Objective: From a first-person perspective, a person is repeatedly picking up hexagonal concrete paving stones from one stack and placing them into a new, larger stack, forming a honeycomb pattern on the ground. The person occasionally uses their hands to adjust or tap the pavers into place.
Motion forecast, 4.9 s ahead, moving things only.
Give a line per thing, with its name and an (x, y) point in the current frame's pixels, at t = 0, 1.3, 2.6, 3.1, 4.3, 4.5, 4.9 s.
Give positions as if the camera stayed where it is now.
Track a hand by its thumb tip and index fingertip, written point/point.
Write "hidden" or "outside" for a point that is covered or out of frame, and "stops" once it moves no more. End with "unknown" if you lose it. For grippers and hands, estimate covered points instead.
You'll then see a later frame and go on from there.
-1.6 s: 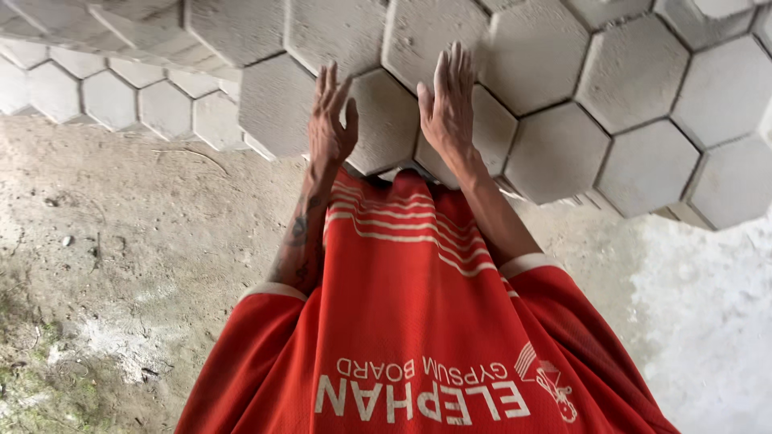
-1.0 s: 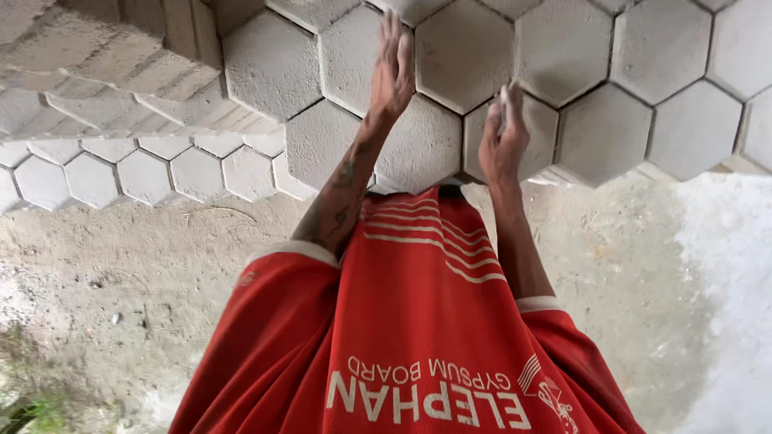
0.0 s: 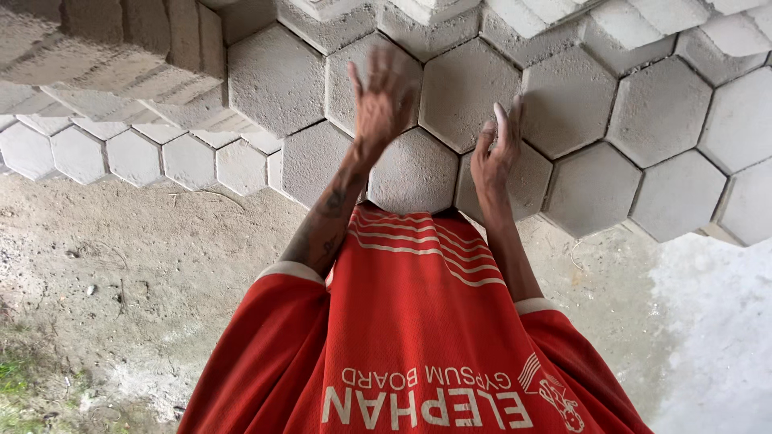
left hand: (415, 85)/(406, 50) (412, 122)/(411, 90) (478, 144)/(486, 114) (484, 144)/(492, 115) (597, 156)/(604, 130) (609, 155)/(607, 128) (673, 152)/(656, 131)
right hand: (492, 122)/(497, 104) (467, 129)/(502, 104) (523, 155)/(547, 118) (562, 170)/(599, 149) (658, 156)/(703, 135) (646, 168)/(682, 132) (719, 167)/(757, 137)

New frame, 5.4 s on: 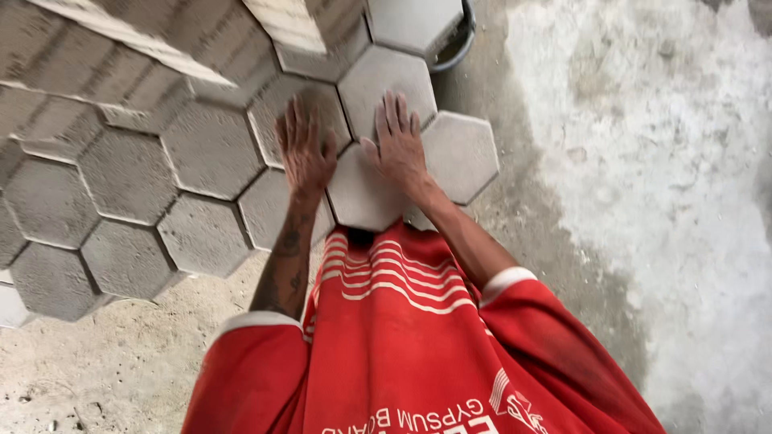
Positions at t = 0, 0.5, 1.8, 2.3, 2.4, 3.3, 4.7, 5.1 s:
left hand: (331, 129)/(315, 104) (333, 125)/(318, 101) (312, 93)/(313, 72) (308, 89)/(301, 67) (308, 89)/(302, 67) (318, 91)/(312, 70) (311, 133)/(304, 110) (290, 144)/(278, 119)
right hand: (361, 140)/(378, 105) (359, 134)/(378, 99) (376, 75)/(418, 49) (319, 85)/(331, 45) (335, 79)/(345, 43) (405, 85)/(439, 54) (415, 107)/(435, 73) (417, 96)/(457, 72)

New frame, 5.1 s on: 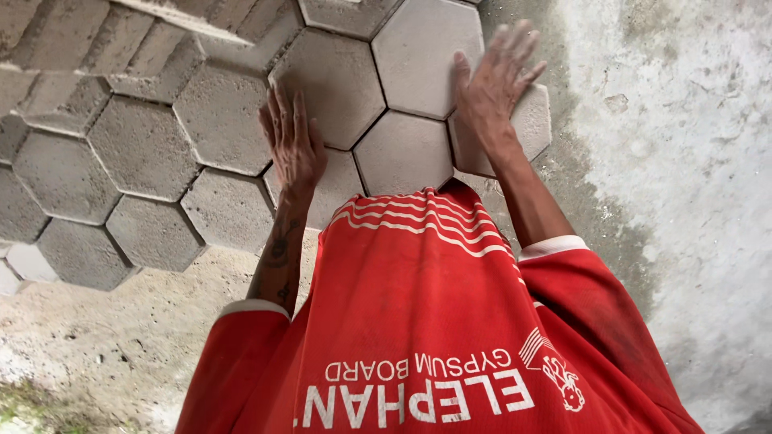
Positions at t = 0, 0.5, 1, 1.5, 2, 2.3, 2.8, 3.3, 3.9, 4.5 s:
left hand: (312, 120)/(298, 90) (299, 123)/(279, 94) (300, 121)/(285, 96) (301, 123)/(285, 100) (303, 138)/(310, 132) (335, 179)/(339, 157) (302, 131)/(271, 101) (366, 153)/(363, 115) (365, 173)/(331, 124) (353, 158)/(321, 119)
right hand: (459, 56)/(508, 23) (332, 116)/(341, 64) (435, 79)/(471, 51) (411, 200)/(424, 166) (381, 171)/(400, 142) (399, 191)/(439, 178) (399, 187)/(435, 175) (412, 179)/(437, 165) (399, 186)/(424, 167) (396, 190)/(410, 170)

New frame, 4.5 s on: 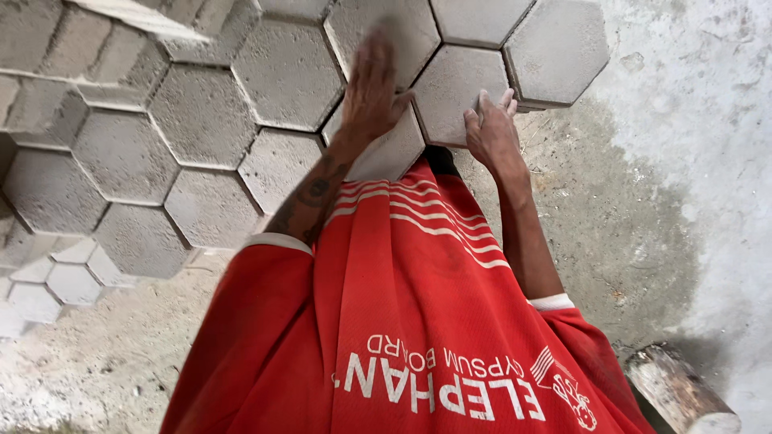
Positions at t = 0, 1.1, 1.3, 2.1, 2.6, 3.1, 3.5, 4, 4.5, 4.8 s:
left hand: (418, 93)/(391, 45) (346, 88)/(304, 45) (306, 71)/(269, 43) (381, 63)/(369, 26) (368, 49)/(363, 29) (394, 65)/(389, 65) (401, 26)/outside (395, 27)/outside (445, 60)/(447, 27) (445, 63)/(446, 27)
right hand: (470, 111)/(479, 93) (383, 110)/(390, 65) (379, 108)/(390, 63) (386, 105)/(393, 62) (386, 102)/(394, 58) (424, 71)/(428, 33) (426, 25)/outside outside (492, 45)/(535, 27) (492, 80)/(542, 63)

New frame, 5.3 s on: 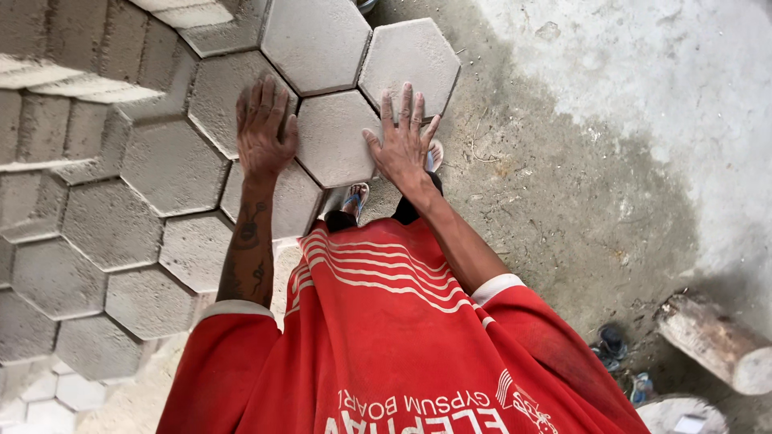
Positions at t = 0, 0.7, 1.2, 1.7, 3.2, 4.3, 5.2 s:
left hand: (293, 115)/(285, 90) (397, 133)/(359, 123) (406, 207)/(372, 213) (389, 256)/(358, 259) (125, 254)/(136, 247) (141, 237)/(131, 230) (139, 236)/(136, 235)
right hand: (365, 132)/(386, 92) (413, 71)/(411, 26) (414, 135)/(408, 90) (410, 160)/(413, 107) (218, 255)/(219, 213) (197, 240)/(209, 196) (201, 242)/(210, 197)

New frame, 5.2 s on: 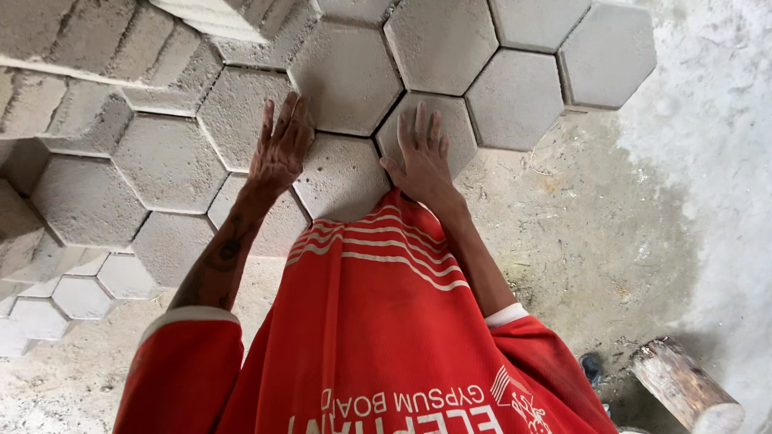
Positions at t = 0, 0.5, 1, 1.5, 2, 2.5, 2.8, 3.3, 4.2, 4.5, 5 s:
left hand: (314, 137)/(307, 134) (370, 106)/(395, 98) (373, 143)/(350, 97) (355, 182)/(328, 147) (395, 191)/(405, 156) (442, 142)/(431, 113) (491, 95)/(464, 66) (497, 44)/(461, 19) (553, 26)/outside (494, 11)/outside outside
right hand: (379, 161)/(399, 117) (463, 131)/(464, 113) (441, 179)/(446, 157) (432, 245)/(440, 223) (453, 238)/(469, 213) (529, 175)/(538, 151) (589, 102)/(593, 74) (594, 69)/(617, 32) (590, 89)/(613, 34) (568, 44)/outside outside

